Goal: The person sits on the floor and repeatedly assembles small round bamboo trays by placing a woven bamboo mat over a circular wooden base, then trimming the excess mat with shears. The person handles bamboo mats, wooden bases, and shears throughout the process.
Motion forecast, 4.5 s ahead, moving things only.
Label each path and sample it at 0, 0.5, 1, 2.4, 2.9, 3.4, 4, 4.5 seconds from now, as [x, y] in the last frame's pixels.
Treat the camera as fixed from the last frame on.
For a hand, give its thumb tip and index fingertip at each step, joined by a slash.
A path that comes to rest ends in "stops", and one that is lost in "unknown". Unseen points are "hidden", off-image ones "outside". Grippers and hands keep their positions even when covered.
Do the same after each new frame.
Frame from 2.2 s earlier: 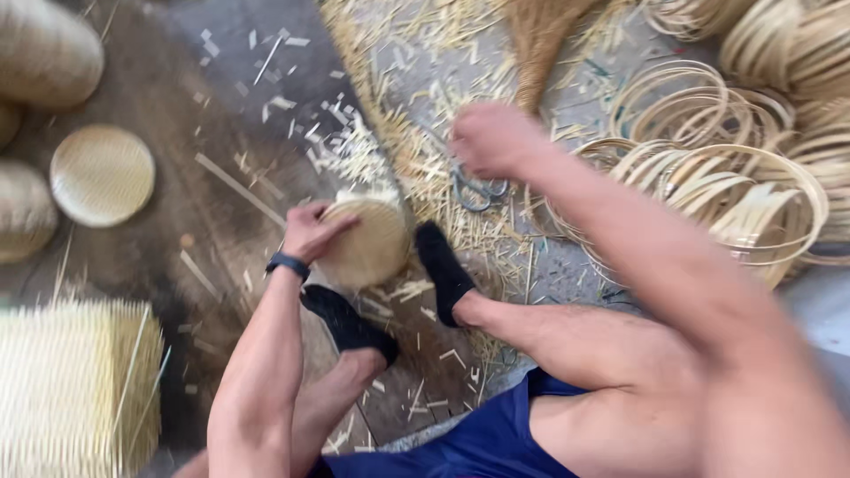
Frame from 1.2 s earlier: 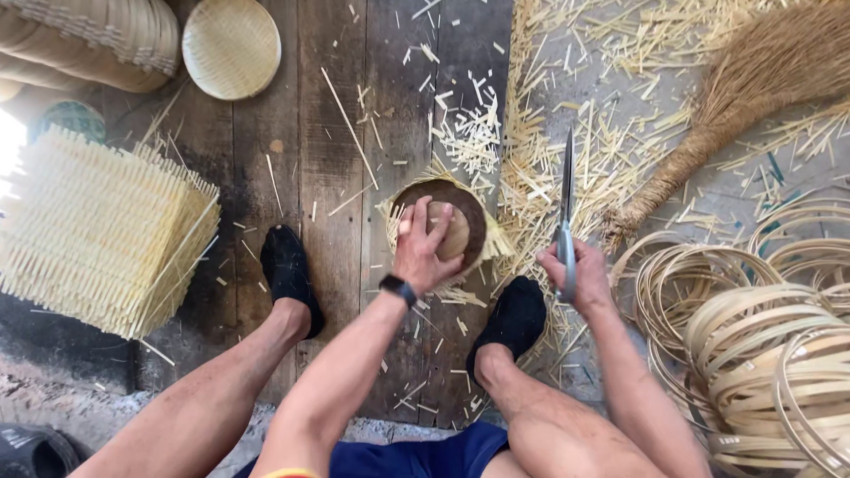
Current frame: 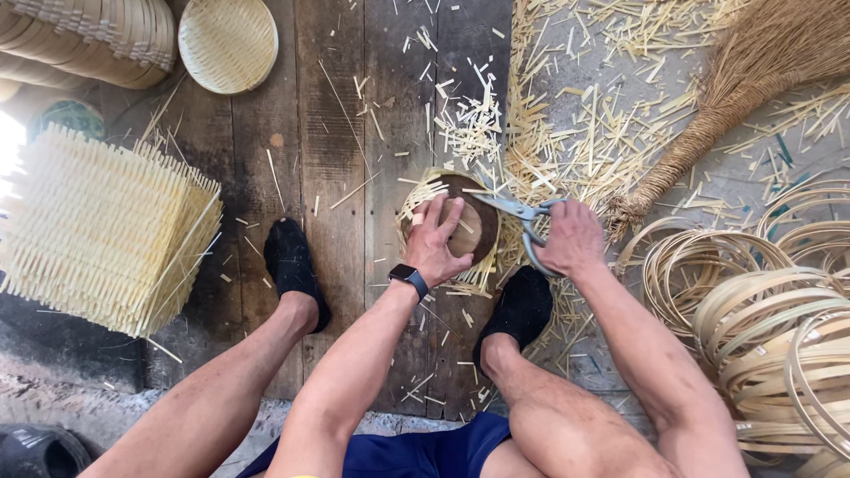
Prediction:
large metal shears: [526, 212] [523, 209] [520, 204] [512, 201] [525, 206] [523, 201] [515, 201] [534, 191]
left hand: [468, 258]/[461, 199] [472, 258]/[458, 197] [455, 252]/[449, 187] [460, 251]/[457, 190] [469, 248]/[444, 189] [464, 257]/[467, 198] [447, 270]/[479, 222] [459, 269]/[481, 215]
right hand: [535, 233]/[564, 220] [543, 230]/[561, 221] [540, 217]/[545, 207] [531, 228]/[553, 215] [542, 221]/[552, 212] [542, 222]/[555, 207] [543, 224]/[554, 204] [548, 213]/[562, 219]

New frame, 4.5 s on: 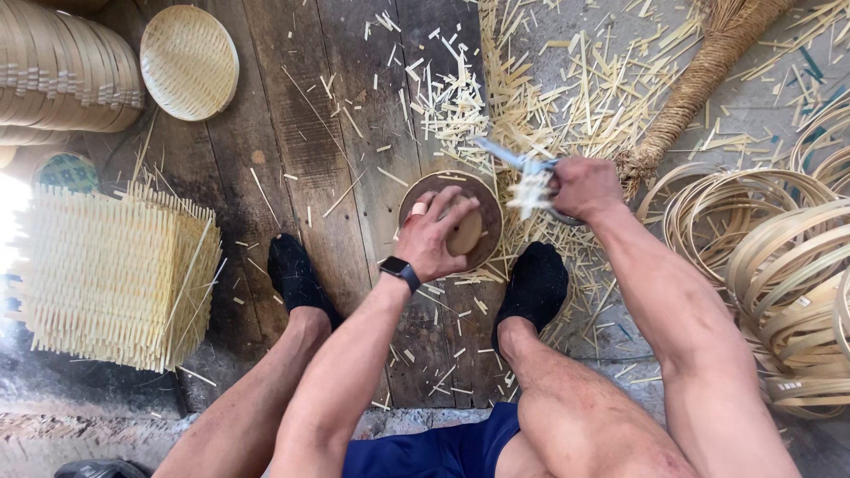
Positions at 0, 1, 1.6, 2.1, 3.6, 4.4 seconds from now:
large metal shears: [529, 166] [581, 141] stops
round wooden base with knob: [450, 223] [454, 241] [451, 238] [452, 220] [516, 231] [442, 228]
round woven bamboo tray: [450, 223] [454, 241] [451, 240] [452, 222] [415, 233] [185, 86]
left hand: [462, 262]/[474, 203] [435, 202]/[431, 190] [408, 236]/[407, 234] [432, 256]/[435, 254] [375, 245]/[373, 239] [414, 228]/[408, 217]
right hand: [551, 184]/[567, 187] [490, 212]/[497, 213] [499, 242]/[501, 242] [487, 249]/[489, 250] [539, 259]/[519, 225] [487, 242]/[472, 240]

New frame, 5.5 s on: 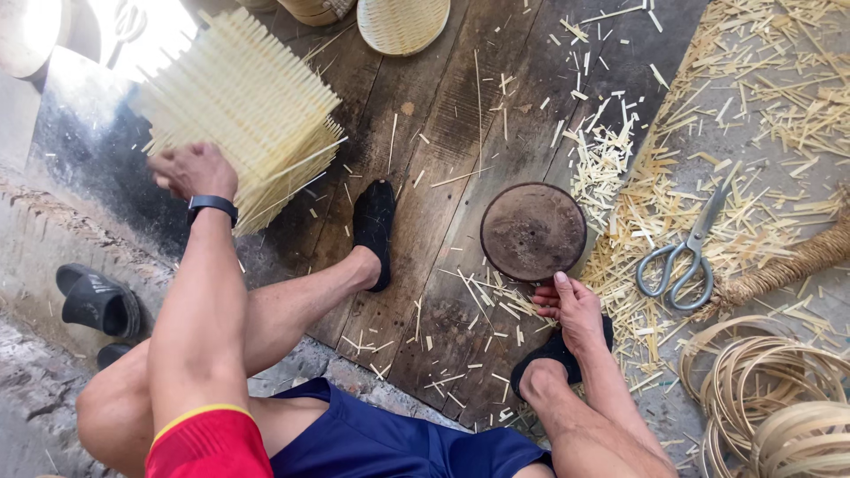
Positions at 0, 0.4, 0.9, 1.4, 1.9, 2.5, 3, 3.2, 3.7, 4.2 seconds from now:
woven bamboo mat: [232, 113] [518, 206] [534, 235] [550, 240] stops
thin bamboo hoop: hidden hidden hidden outside outside [635, 353] [570, 355] [569, 280] [553, 258] [547, 236]
left hand: [206, 144]/[203, 149] [450, 207]/[448, 209] [478, 231]/[459, 203] [458, 193]/[431, 167] [500, 187]/[492, 158] [612, 235]/[614, 262] [561, 195]/[545, 263] [515, 176]/[547, 209] [514, 168]/[500, 195] [501, 206]/[498, 198]
right hand: [561, 275]/[547, 284] [605, 260]/[582, 253] [568, 265]/[575, 260] outside outside [646, 275]/[659, 266] [565, 262]/[564, 260] [653, 226]/[638, 218] [647, 234]/[621, 260] [601, 252]/[612, 249]

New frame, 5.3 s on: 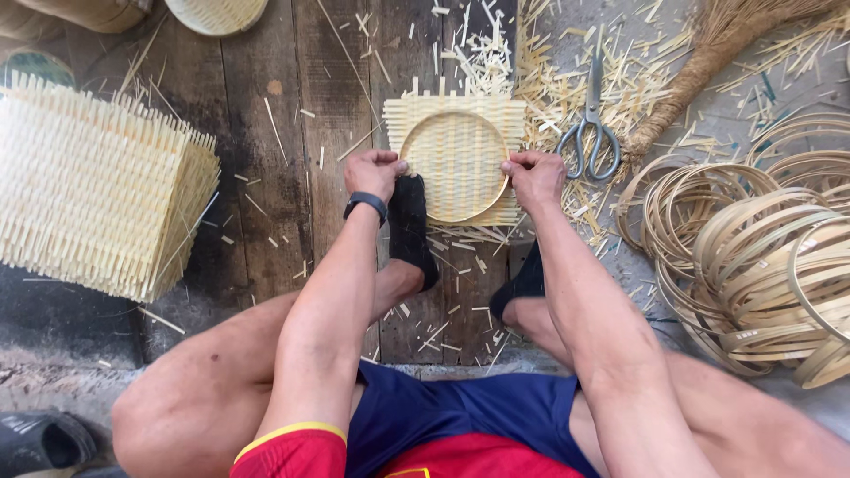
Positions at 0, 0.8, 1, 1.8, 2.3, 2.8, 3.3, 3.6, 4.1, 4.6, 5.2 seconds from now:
large metal shears: [591, 116] [591, 116] [591, 116] [591, 116] [591, 116] [591, 116] [566, 134] [561, 180] [519, 180] [514, 166] [515, 156]
woven bamboo mat: [454, 161] [450, 139] [449, 135] [440, 163] [451, 158] [446, 157] [460, 143] [454, 131] [455, 145] stops
left hand: [403, 164]/[394, 157] [438, 115]/[436, 106] [436, 112]/[435, 112] [434, 116]/[430, 127] [450, 142]/[444, 110] [433, 217]/[461, 203] [469, 196]/[469, 125] [468, 173]/[449, 110] [482, 181]/[432, 128] [479, 188]/[447, 125] [461, 205]/[474, 138]
right hand: [506, 165]/[510, 157] [411, 217]/[413, 154] [416, 213]/[417, 158] [461, 118]/[460, 134] [531, 99]/[538, 124] [590, 177]/[597, 177] [557, 176]/[576, 162] [551, 212]/[569, 216] [526, 206]/[554, 190] [531, 180]/[549, 175] [530, 175]/[554, 157]

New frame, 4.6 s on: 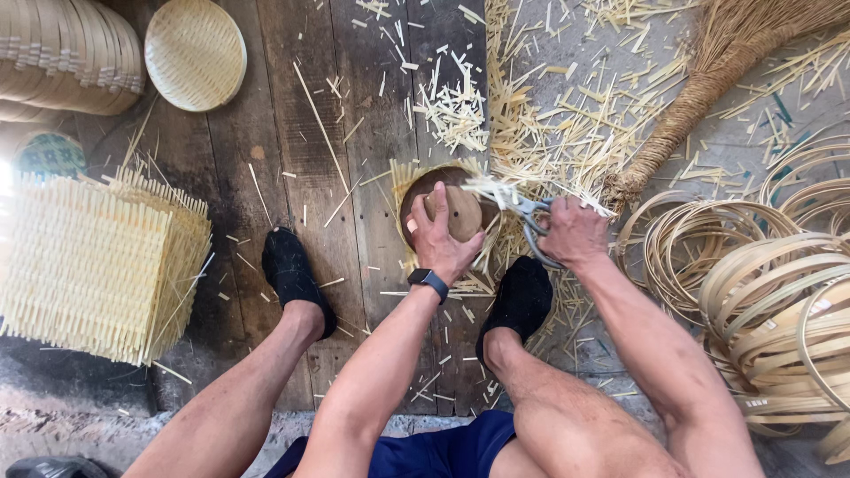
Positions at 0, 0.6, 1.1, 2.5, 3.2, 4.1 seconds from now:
large metal shears: [522, 206] [522, 197] [510, 191] [511, 197] stops
woven bamboo mat: [446, 210] [446, 213] [445, 217] [440, 223] [440, 220] [443, 227]
left hand: [480, 238]/[439, 182] [461, 258]/[468, 192] [470, 250]/[449, 186] [458, 261]/[455, 199] [468, 243]/[428, 188] [460, 257]/[465, 203]
right hand: [540, 221]/[560, 215] [538, 217]/[564, 196] [545, 203]/[560, 198] [532, 205]/[550, 198] stops

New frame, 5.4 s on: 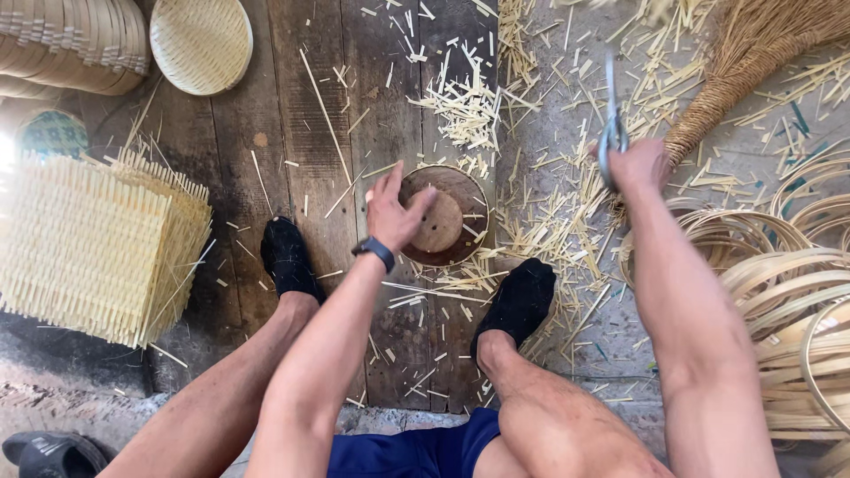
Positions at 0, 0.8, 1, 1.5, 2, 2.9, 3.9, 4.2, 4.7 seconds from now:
large metal shears: [612, 119] [558, 158] stops
round wooden base with knob: [437, 216] [449, 220] [448, 221] [447, 227] [441, 209] [440, 246] [484, 236] [435, 220] [441, 212]
woven bamboo mat: [437, 216] [451, 221] [450, 221] [452, 227] [446, 209] [424, 237] [196, 57] stops
thin bamboo hoop: hidden hidden hidden [454, 227] [446, 209] [428, 238] [196, 57] stops
left hand: [434, 192]/[402, 160] [465, 167]/[454, 163] [407, 167]/[406, 162] [405, 220]/[402, 217] [411, 235]/[415, 229] [394, 211]/[410, 223] [445, 209]/[447, 225] [382, 211]/[374, 197] [159, 262]/[124, 250]
right hand: [592, 152]/[619, 169] [490, 206]/[495, 207] [488, 223]/[491, 221] [493, 230]/[494, 230] [470, 240]/[472, 247] [436, 287]/[456, 223] [504, 256]/[498, 217] [481, 231]/[471, 225] [486, 241]/[481, 250]

